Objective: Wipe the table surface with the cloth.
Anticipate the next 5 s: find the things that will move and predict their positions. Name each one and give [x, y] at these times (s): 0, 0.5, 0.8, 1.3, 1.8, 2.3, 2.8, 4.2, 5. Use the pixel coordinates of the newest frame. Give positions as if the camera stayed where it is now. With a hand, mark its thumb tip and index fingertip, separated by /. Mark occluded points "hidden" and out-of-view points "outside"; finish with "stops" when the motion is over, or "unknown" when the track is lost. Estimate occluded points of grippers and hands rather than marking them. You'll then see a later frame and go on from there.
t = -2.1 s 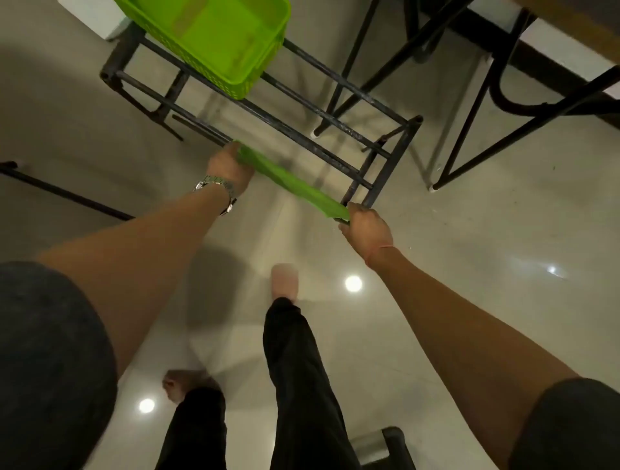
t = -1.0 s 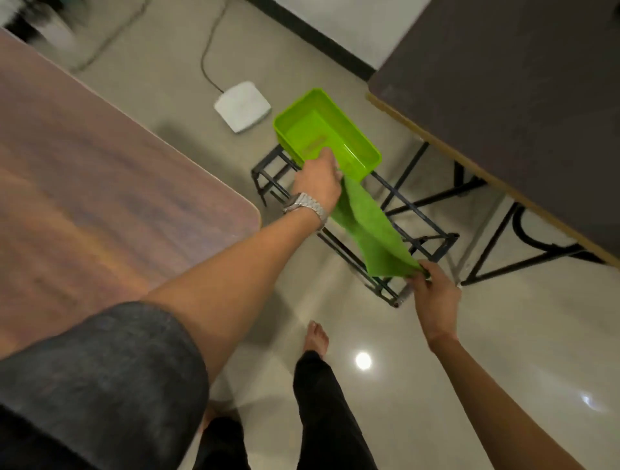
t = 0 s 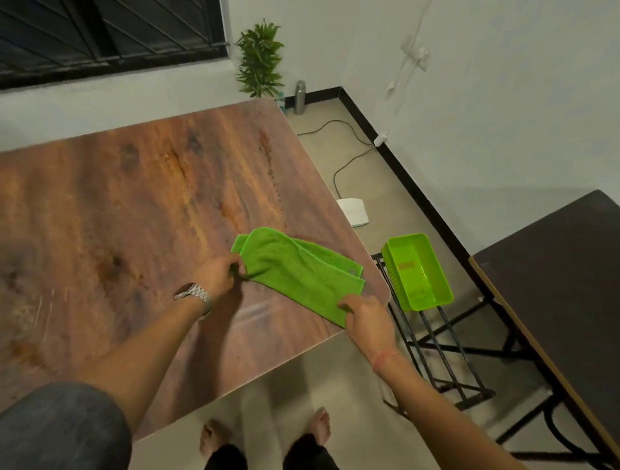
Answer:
green cloth: [298, 271] [259, 287] [269, 317] [302, 243] [282, 292] [294, 236] [282, 291] [323, 223] [262, 215]
left hand: [229, 273]/[239, 271] [184, 267]/[193, 255] [187, 258]/[190, 248] [199, 264]/[195, 245] [199, 267]/[196, 245] [201, 266]/[199, 246] [201, 266]/[199, 247] [208, 240]/[206, 225] [230, 208]/[231, 192]
right hand: [348, 309]/[336, 297] [215, 300]/[219, 271] [271, 325]/[271, 296] [286, 245]/[297, 225] [281, 304]/[289, 278] [279, 240]/[293, 222] [282, 303]/[292, 276] [309, 223]/[325, 209] [260, 225]/[259, 204]

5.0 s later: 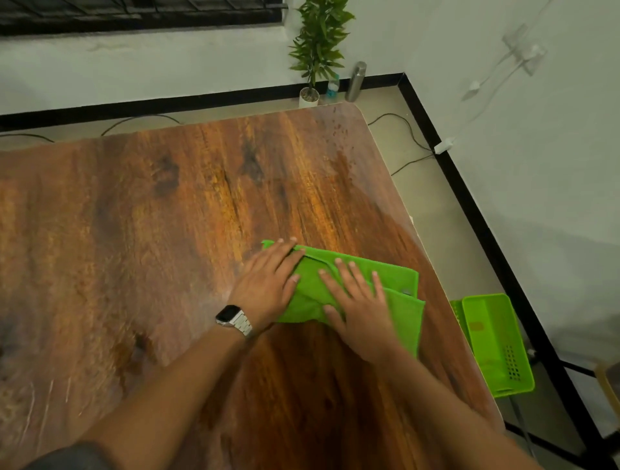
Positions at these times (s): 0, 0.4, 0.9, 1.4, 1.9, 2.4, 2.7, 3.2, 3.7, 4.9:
green cloth: [339, 288] [361, 181] [284, 245] [341, 139] [313, 171] [328, 109] [298, 131] [279, 222] [308, 334] outside
left hand: [298, 275]/[299, 248] [261, 257]/[253, 230] [215, 230]/[204, 205] [232, 235]/[219, 211] [234, 235]/[219, 210] [234, 235]/[219, 209] [235, 236]/[217, 208] [219, 234]/[207, 203] [221, 236]/[214, 212] outside
right hand: [333, 300]/[334, 267] [351, 185]/[361, 165] [275, 266]/[269, 234] [341, 147]/[348, 127] [314, 184]/[305, 162] [341, 112]/[345, 101] [266, 129]/[265, 108] [269, 246]/[255, 218] [299, 369]/[282, 333] outside

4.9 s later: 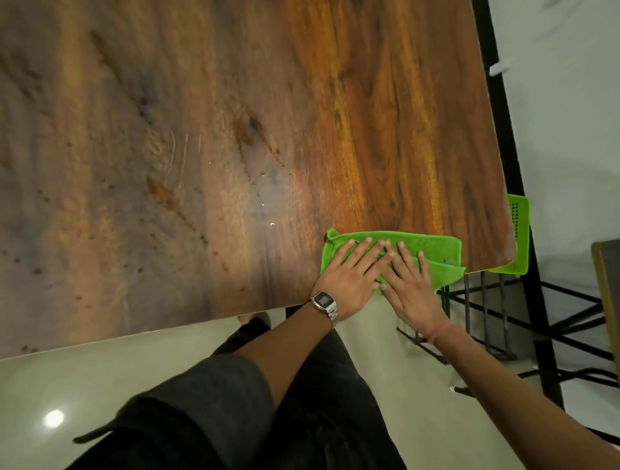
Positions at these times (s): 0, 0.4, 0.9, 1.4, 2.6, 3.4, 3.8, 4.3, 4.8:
green cloth: [392, 257] [297, 269] [197, 289] [315, 265] [267, 83] outside outside outside [142, 20]
left hand: [372, 283]/[378, 253] [277, 298]/[276, 261] [185, 320]/[175, 284] [304, 294]/[299, 256] [258, 107]/[247, 72] outside outside outside [87, 29]/[82, 5]
right hand: [381, 281]/[377, 253] [286, 295]/[273, 266] [200, 317]/[181, 290] [313, 287]/[304, 258] [264, 104]/[251, 83] outside outside outside [132, 46]/[123, 16]

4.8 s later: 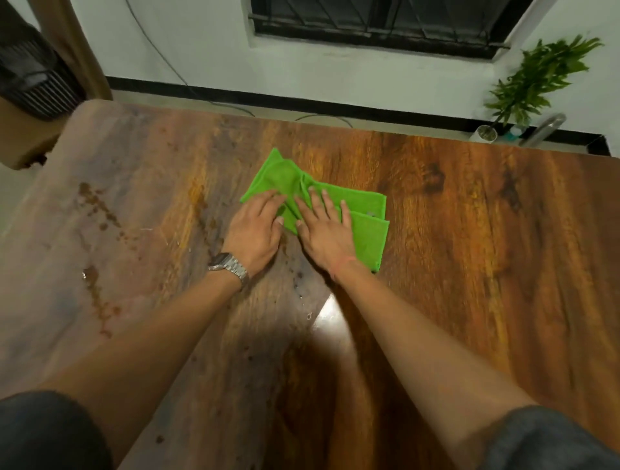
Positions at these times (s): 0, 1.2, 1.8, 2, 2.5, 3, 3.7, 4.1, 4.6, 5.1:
green cloth: [318, 208] [305, 404] outside outside outside outside outside [126, 462] outside [88, 375]
left hand: [278, 218]/[279, 198] [280, 425]/[276, 385] outside outside outside outside outside outside/[75, 457] outside [78, 388]/[60, 367]
right hand: [301, 223]/[301, 198] [293, 431]/[286, 389] outside outside outside outside outside outside/[97, 461] outside [96, 398]/[82, 366]

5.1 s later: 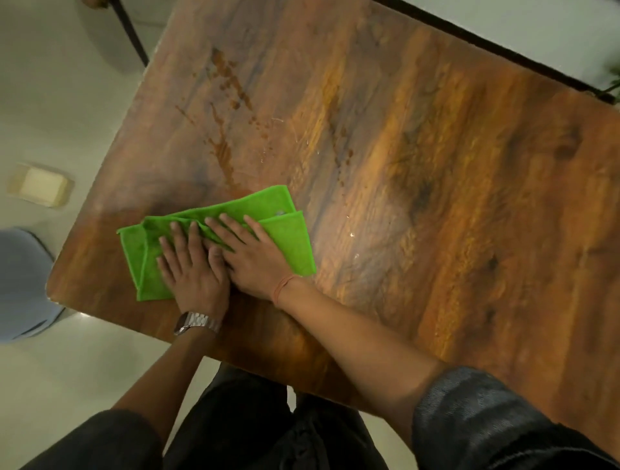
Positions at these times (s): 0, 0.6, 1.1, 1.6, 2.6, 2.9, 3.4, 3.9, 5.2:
green cloth: [221, 242] [398, 334] [408, 184] [448, 76] outside outside outside [304, 19] [210, 300]
left hand: [218, 250]/[196, 229] [393, 335]/[377, 302] [407, 179]/[395, 151] [451, 63]/[448, 41] outside outside outside [293, 13]/outside [199, 304]/[183, 278]
right hand: [227, 262]/[214, 234] [391, 343]/[387, 311] [401, 194]/[400, 165] [442, 79]/[451, 54] outside outside outside [294, 30]/[304, 7] [209, 318]/[195, 283]

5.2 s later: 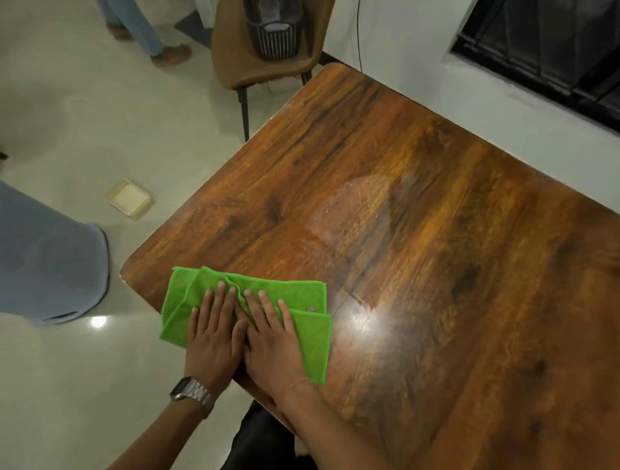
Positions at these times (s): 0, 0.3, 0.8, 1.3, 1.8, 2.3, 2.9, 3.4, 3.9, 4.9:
green cloth: [248, 318] [248, 306] [280, 163] [368, 127] [338, 218] [336, 381] [235, 320] [221, 231] [382, 354] outside
left hand: [241, 316]/[231, 290] [239, 302]/[227, 276] [276, 145]/[267, 133] [369, 124]/[364, 110] [335, 221]/[333, 199] [330, 383]/[325, 343] [212, 322]/[203, 294] [216, 228]/[202, 210] [385, 356]/[377, 318] outside/[440, 418]
right hand: [241, 335]/[240, 299] [240, 323]/[238, 290] [279, 160]/[276, 143] [367, 133]/[371, 118] [334, 229]/[340, 210] [326, 395]/[333, 356] [214, 343]/[214, 304] [218, 243]/[215, 216] [379, 368]/[387, 337] outside

